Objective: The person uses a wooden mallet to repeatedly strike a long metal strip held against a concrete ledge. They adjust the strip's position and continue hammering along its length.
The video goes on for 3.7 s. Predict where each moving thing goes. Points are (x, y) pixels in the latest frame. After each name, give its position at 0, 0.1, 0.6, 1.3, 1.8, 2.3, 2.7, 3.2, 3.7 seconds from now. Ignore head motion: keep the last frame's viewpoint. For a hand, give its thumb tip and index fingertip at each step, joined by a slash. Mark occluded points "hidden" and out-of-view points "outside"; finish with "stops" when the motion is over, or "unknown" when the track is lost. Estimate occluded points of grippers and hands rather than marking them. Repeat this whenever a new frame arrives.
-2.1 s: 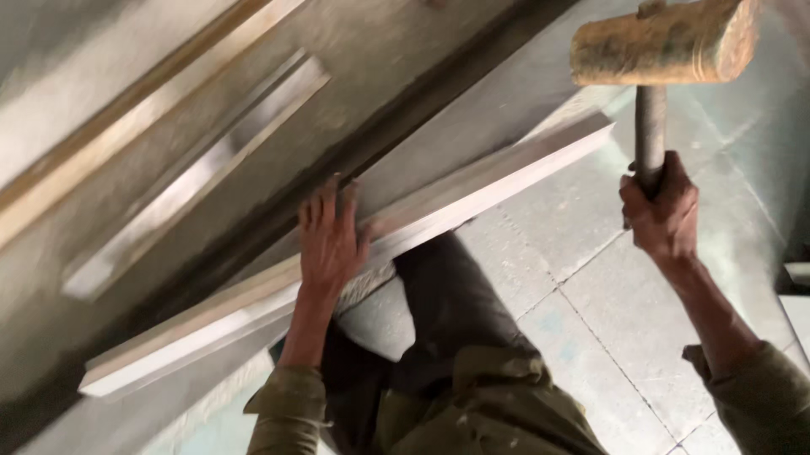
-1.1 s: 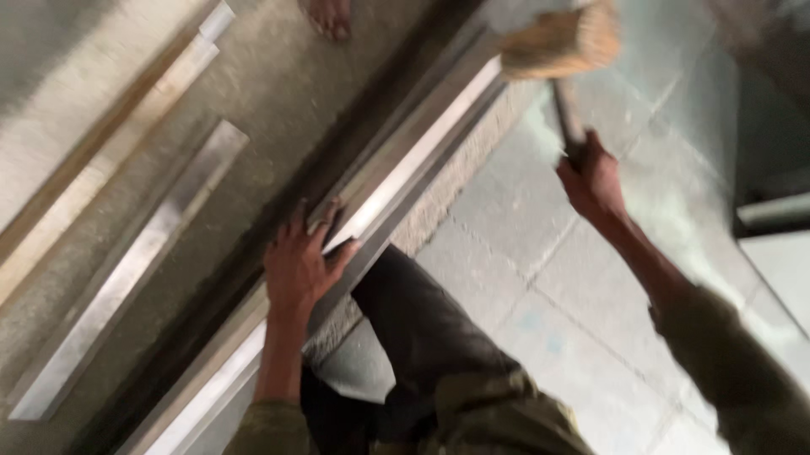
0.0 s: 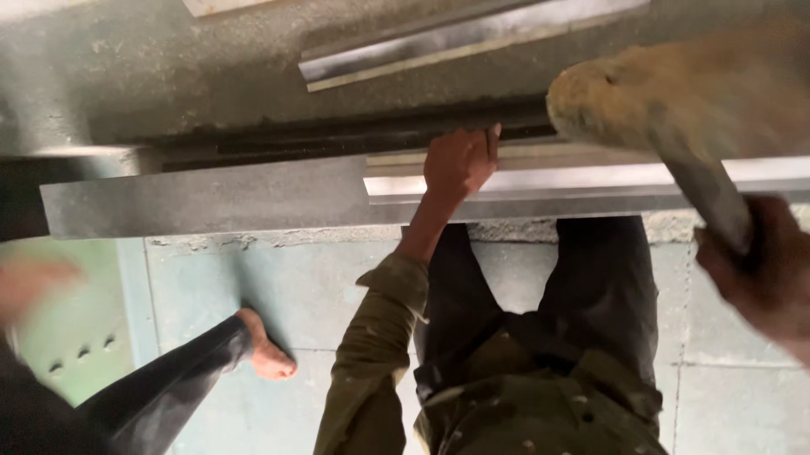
wooden mallet: (683, 133) (681, 174) (690, 298) (626, 241) (626, 241) (626, 241) (626, 241) hidden hidden
long silver metal strip: (607, 174) (605, 168) (658, 175) (490, 95) (454, 60) (509, 109) (498, 138) stops
shorter silver metal strip: (475, 38) (475, 38) (475, 38) (475, 38) (465, 60) (514, 89) hidden hidden hidden
rusty golden metal strip: (234, 4) (234, 4) (234, 4) (234, 4) (234, 4) (234, 4) outside outside (608, 74)
left hand: (498, 126)/(478, 160) (495, 128)/(476, 162) (570, 189)/(549, 136) (411, 117)/(389, 70) (388, 93)/(374, 22) (420, 112)/(414, 74) outside outside (577, 95)/(614, 71)
right hand: (700, 240)/(725, 217) (671, 245)/(694, 228) (652, 360)/(659, 351) (613, 107)/(617, 41) (556, 74)/(557, 0) (604, 116)/(603, 52) (647, 134)/(651, 131) (613, 153)/(628, 149) (658, 166)/(674, 133)

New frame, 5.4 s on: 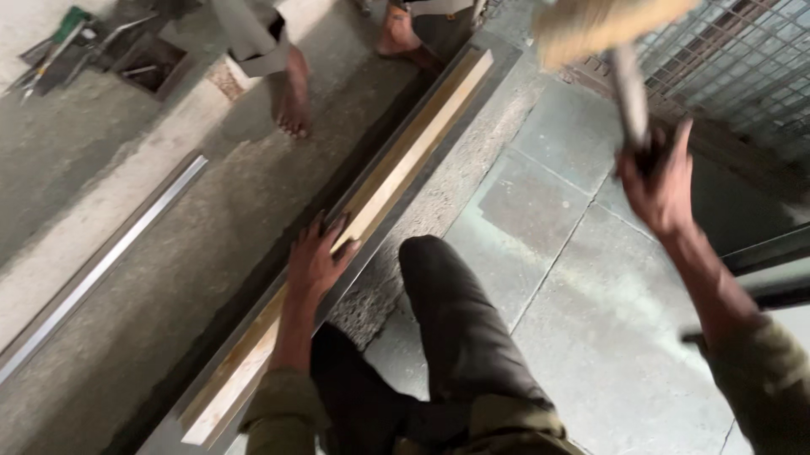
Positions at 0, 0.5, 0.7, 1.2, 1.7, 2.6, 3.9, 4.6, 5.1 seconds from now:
wooden mallet: (618, 44) (563, 40) (516, 143) (492, 187) (359, 269) (455, 316) (550, 26) (515, 64) (510, 77)
rusty golden metal strip: (342, 240) (350, 241) (365, 222) (339, 292) (346, 261) (381, 245) (372, 258) (371, 261) (370, 272)
left hand: (358, 243)/(343, 214) (362, 272)/(345, 239) (366, 256)/(351, 225) (274, 312)/(286, 332) (273, 311)/(291, 327) (381, 253)/(344, 229) (383, 282)/(369, 284) (389, 276)/(376, 282) (392, 276)/(377, 281)
right hand: (627, 155)/(636, 137) (569, 141)/(576, 139) (523, 176)/(532, 172) (463, 221)/(475, 214) (443, 263)/(437, 248) (523, 378)/(513, 356) (566, 106)/(579, 94) (545, 128)/(563, 120) (535, 149)/(551, 145)

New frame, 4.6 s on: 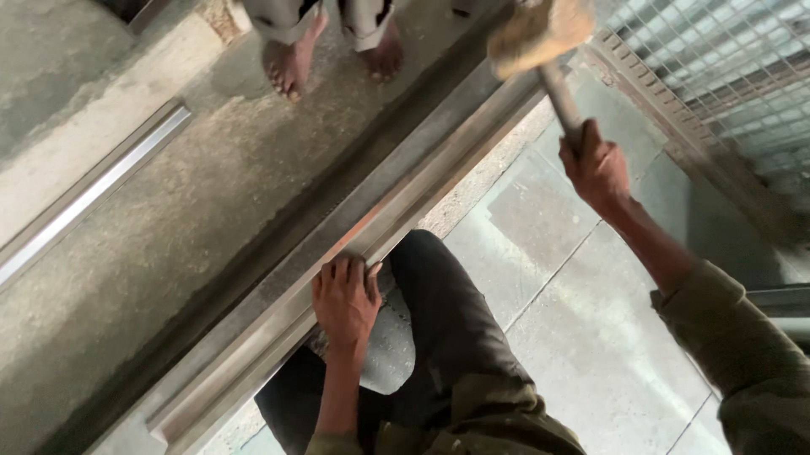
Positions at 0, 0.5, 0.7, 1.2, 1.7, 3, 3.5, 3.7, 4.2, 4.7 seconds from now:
wooden mallet: (547, 57) (538, 71) (489, 105) (474, 109) (459, 112) (364, 194) (362, 206) (345, 210) (308, 256) (274, 318)
rusty golden metal strip: (361, 246) (361, 256) (359, 251) (358, 244) (347, 248) (385, 206) (404, 197) (397, 197) (386, 199) (393, 196)
left hand: (375, 263)/(360, 267) (379, 264)/(361, 265) (379, 263)/(361, 265) (379, 262)/(359, 261) (303, 330)/(289, 315) (342, 286)/(326, 282) (380, 257)/(362, 256) (383, 255)/(363, 254) (379, 253)/(368, 249) (394, 255)/(385, 250)
right hand: (566, 133)/(586, 128) (551, 154)/(569, 152) (539, 164)/(559, 160) (513, 189)/(530, 186) (503, 178)/(521, 185) (440, 241)/(451, 231) (431, 246)/(439, 232) (423, 250)/(431, 232) (388, 263)/(391, 235) (352, 283)/(352, 262)

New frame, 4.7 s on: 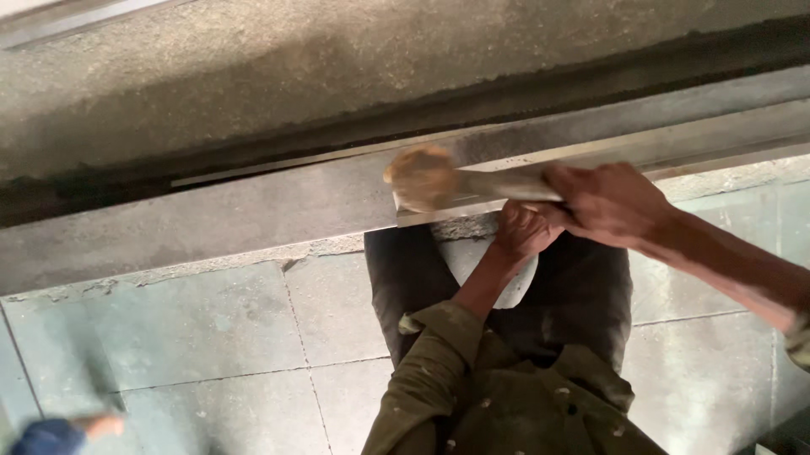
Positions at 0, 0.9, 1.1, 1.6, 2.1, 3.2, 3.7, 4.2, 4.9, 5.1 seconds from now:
wooden mallet: (449, 182) (578, 289) (598, 288) (611, 281) (520, 178) (626, 156) outside outside outside outside
rusty golden metal strip: (620, 154) (640, 143) (669, 158) (668, 145) (661, 166) (592, 173) (596, 168) (574, 176) (623, 157) (615, 159)
left hand: (566, 208)/(561, 197) (542, 166)/(539, 111) (471, 160)/(464, 117) (440, 200)/(443, 168) (442, 222)/(451, 199) (526, 206)/(516, 195) (507, 203)/(497, 192) (478, 194)/(460, 191) (586, 190)/(606, 138) (592, 190)/(613, 140)
right hand: (544, 205)/(558, 187) (608, 366)/(599, 374) (629, 360)/(625, 363) (640, 358)/(641, 369) (598, 243)/(618, 229) (680, 238)/(707, 241) (796, 224)/(806, 233) outside outside outside

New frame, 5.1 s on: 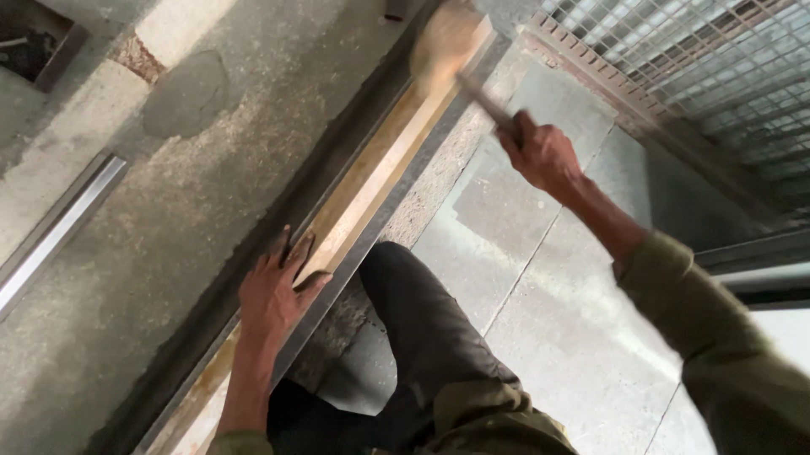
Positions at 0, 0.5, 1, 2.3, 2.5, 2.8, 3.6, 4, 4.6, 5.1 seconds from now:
wooden mallet: (461, 70) (525, 138) (514, 51) (616, 33) (544, 141) (485, 260) (517, 345) (495, 265) (533, 187) (516, 23)
rusty golden metal strip: (323, 246) (319, 250) (344, 256) (318, 264) (315, 262) (310, 262) (206, 313) (311, 301) (323, 286) (328, 279)
left hand: (330, 279)/(308, 237) (318, 276)/(286, 256) (351, 283)/(325, 281) (322, 282)/(287, 249) (330, 288)/(283, 247) (322, 273)/(279, 252) (283, 353)/(229, 331) (312, 317)/(305, 309) (342, 294)/(328, 285) (342, 293)/(328, 282)
right hand: (506, 125)/(524, 126) (542, 205)/(548, 219) (534, 135)/(546, 146) (595, 131)/(593, 138) (550, 217)/(543, 233) (498, 290)/(498, 294) (313, 274)/(285, 271) (454, 268)/(459, 228) (531, 251)/(535, 253) (531, 121)/(537, 109)

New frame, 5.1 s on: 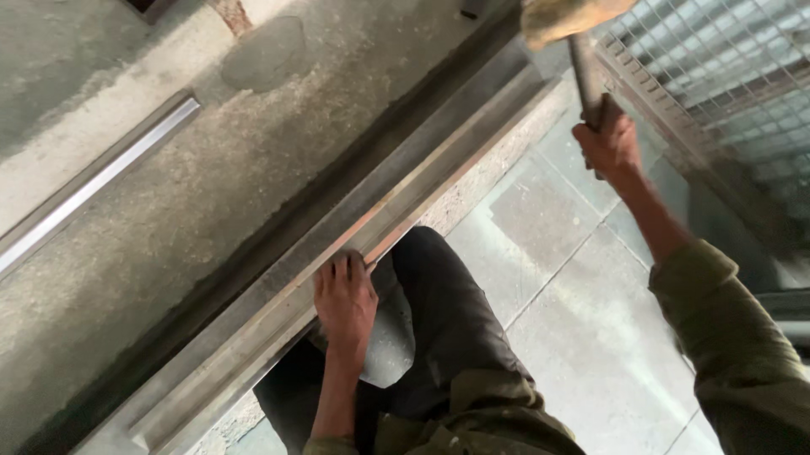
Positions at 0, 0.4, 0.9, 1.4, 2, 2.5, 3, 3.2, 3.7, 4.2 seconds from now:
wooden mallet: (578, 32) (508, 83) (503, 97) (476, 100) (444, 149) (424, 175) (395, 174) (379, 219) (353, 226) (287, 285)
rusty golden metal strip: (354, 250) (354, 249) (350, 251) (326, 260) (356, 249) (380, 227) (373, 229) (367, 224) (347, 245) (343, 261)
left hand: (365, 266)/(354, 253) (366, 265)/(356, 255) (368, 291)/(339, 271) (298, 325)/(292, 304) (331, 302)/(323, 289) (354, 287)/(347, 275) (282, 364)/(271, 349) (286, 360)/(274, 347) (295, 355)/(276, 343) (293, 357)/(281, 344)
right hand: (578, 130)/(586, 118) (549, 150)/(560, 140) (535, 171)/(546, 162) (519, 181)/(527, 172) (490, 218)/(497, 212) (464, 249)/(472, 238) (450, 255)/(457, 244) (434, 273)/(437, 257) (395, 300)/(395, 273) (355, 331)/(351, 307)

